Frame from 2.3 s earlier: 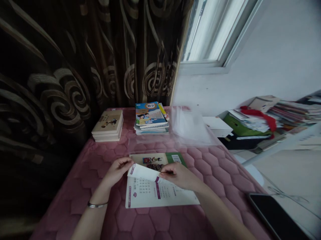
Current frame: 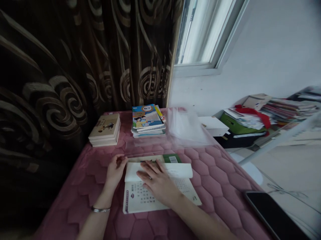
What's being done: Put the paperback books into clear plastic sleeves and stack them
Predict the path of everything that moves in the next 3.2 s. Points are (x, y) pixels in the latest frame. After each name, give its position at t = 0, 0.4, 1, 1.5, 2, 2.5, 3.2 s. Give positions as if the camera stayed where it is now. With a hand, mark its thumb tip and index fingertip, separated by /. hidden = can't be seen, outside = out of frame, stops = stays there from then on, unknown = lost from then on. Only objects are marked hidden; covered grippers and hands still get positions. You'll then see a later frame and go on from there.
left hand: (128, 158)/(125, 157) (128, 155)/(123, 148) (128, 158)/(125, 149) (132, 161)/(125, 148) (134, 162)/(127, 150) (134, 162)/(129, 152) (131, 158)/(128, 154)
right hand: (142, 184)/(137, 174) (144, 179)/(138, 172) (144, 178)/(139, 170) (144, 179)/(139, 171) (144, 179)/(139, 171) (144, 178)/(138, 170) (156, 164)/(155, 155)

